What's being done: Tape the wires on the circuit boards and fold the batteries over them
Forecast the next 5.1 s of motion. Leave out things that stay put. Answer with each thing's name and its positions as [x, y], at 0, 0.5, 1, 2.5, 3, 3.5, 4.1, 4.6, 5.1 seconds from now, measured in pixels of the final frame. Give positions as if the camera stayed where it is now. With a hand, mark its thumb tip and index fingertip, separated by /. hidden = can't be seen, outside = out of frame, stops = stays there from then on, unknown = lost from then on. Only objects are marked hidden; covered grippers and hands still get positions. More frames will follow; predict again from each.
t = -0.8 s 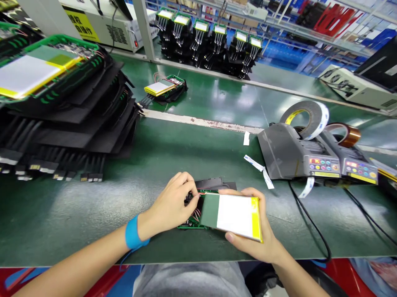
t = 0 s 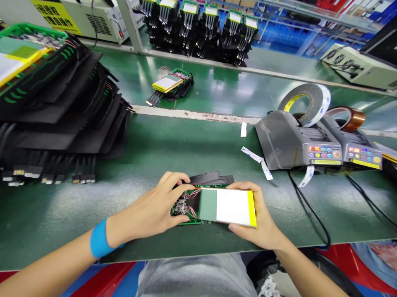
flat silver battery with yellow edges: [228, 206] [221, 203] [215, 203] [215, 201] [215, 201] [215, 201] [212, 199] [211, 198] [211, 202]
left hand: [186, 213]/[196, 189] [184, 211]/[187, 196] [183, 212]/[188, 198] [179, 212]/[195, 201] [172, 218]/[192, 219] [175, 221]/[190, 215] [172, 233]/[187, 212] [174, 228]/[188, 212] [178, 219]/[191, 202]
right hand: [231, 225]/[240, 190] [227, 225]/[229, 187] [217, 219]/[215, 192] [216, 219]/[211, 193] [215, 219]/[211, 194] [215, 219]/[212, 193] [214, 220]/[208, 192] [211, 225]/[204, 191] [207, 197]/[203, 181]

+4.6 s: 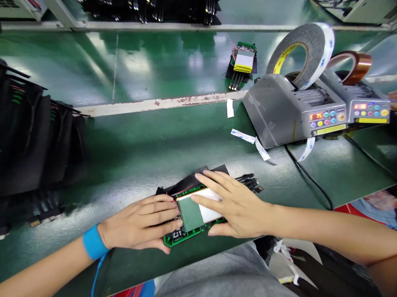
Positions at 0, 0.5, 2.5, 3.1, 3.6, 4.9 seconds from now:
flat silver battery with yellow edges: [202, 208] [201, 211] hidden [198, 212] [194, 215] [198, 213]
small piece of amber tape: hidden hidden [372, 128] [184, 206] [185, 201] [188, 204]
left hand: [168, 248]/[180, 226] [168, 241]/[179, 217] unknown
right hand: [208, 236]/[194, 198] [198, 206]/[190, 186] [369, 131]/[365, 137] [187, 209]/[191, 203] [188, 204]/[188, 197] [195, 207]/[192, 184]

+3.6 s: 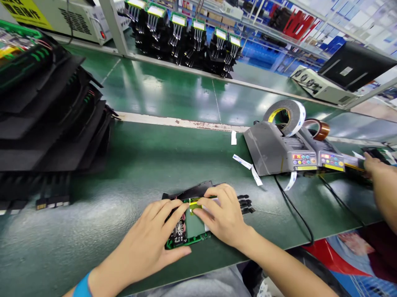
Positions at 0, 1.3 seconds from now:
left hand: [185, 247]/[187, 208] [189, 244]/[198, 208]
right hand: [198, 208]/[199, 202] [203, 212]/[204, 191]

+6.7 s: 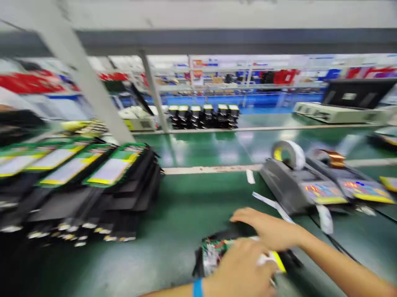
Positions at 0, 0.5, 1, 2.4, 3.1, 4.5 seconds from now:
green circuit board in black casing: [233, 254] [235, 259] [237, 264] [239, 263] [240, 260] [240, 260]
flat silver battery with yellow edges: [261, 256] [216, 267] [177, 277] [187, 260] stops

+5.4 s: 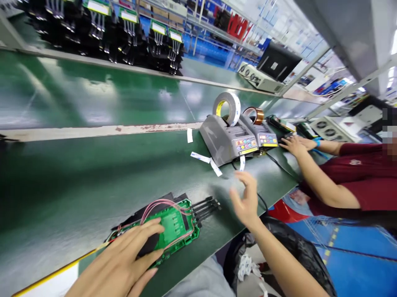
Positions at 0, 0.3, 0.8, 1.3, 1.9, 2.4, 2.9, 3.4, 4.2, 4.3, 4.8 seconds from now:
tape strip with white printed backing: [242, 163] [244, 163] [174, 244] [168, 242] [166, 238] [170, 237] [169, 239] [173, 239] [208, 187] stops
right hand: [231, 190]/[231, 179] [250, 165]/[248, 167] [167, 253]/[171, 238] [165, 250]/[163, 231] [164, 217]/[154, 197] [164, 223]/[167, 225] [162, 226]/[167, 226] [181, 227]/[175, 225] [233, 166]/[238, 153] [244, 156]/[254, 143] [247, 159]/[249, 148]

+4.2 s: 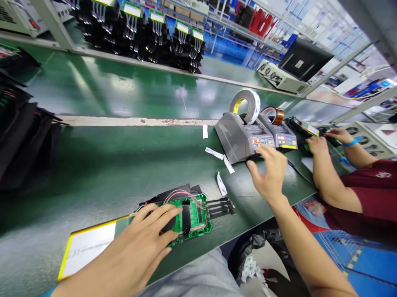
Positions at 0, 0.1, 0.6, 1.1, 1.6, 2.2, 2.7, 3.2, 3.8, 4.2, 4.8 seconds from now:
flat silver battery with yellow edges: [96, 246] [96, 246] [96, 246] [96, 246] [96, 246] [96, 246] [96, 246] [96, 246] [112, 247] [97, 257] [126, 262]
left hand: [171, 242]/[180, 239] [172, 242]/[180, 239] [175, 211]/[177, 183] [160, 209]/[162, 210] [157, 219]/[181, 212] [164, 213]/[181, 205] [161, 220]/[182, 205] [166, 215]/[179, 205] [126, 256]/[133, 204] [88, 276]/[98, 222] unknown
right hand: [246, 163]/[252, 150] [258, 155]/[270, 142] [262, 157]/[265, 147] [200, 207]/[194, 193] [203, 198]/[195, 192] [203, 193]/[195, 191] [203, 193]/[194, 191] [193, 223]/[188, 199] [192, 229]/[187, 202] [186, 238]/[185, 204] [143, 294]/[138, 206]

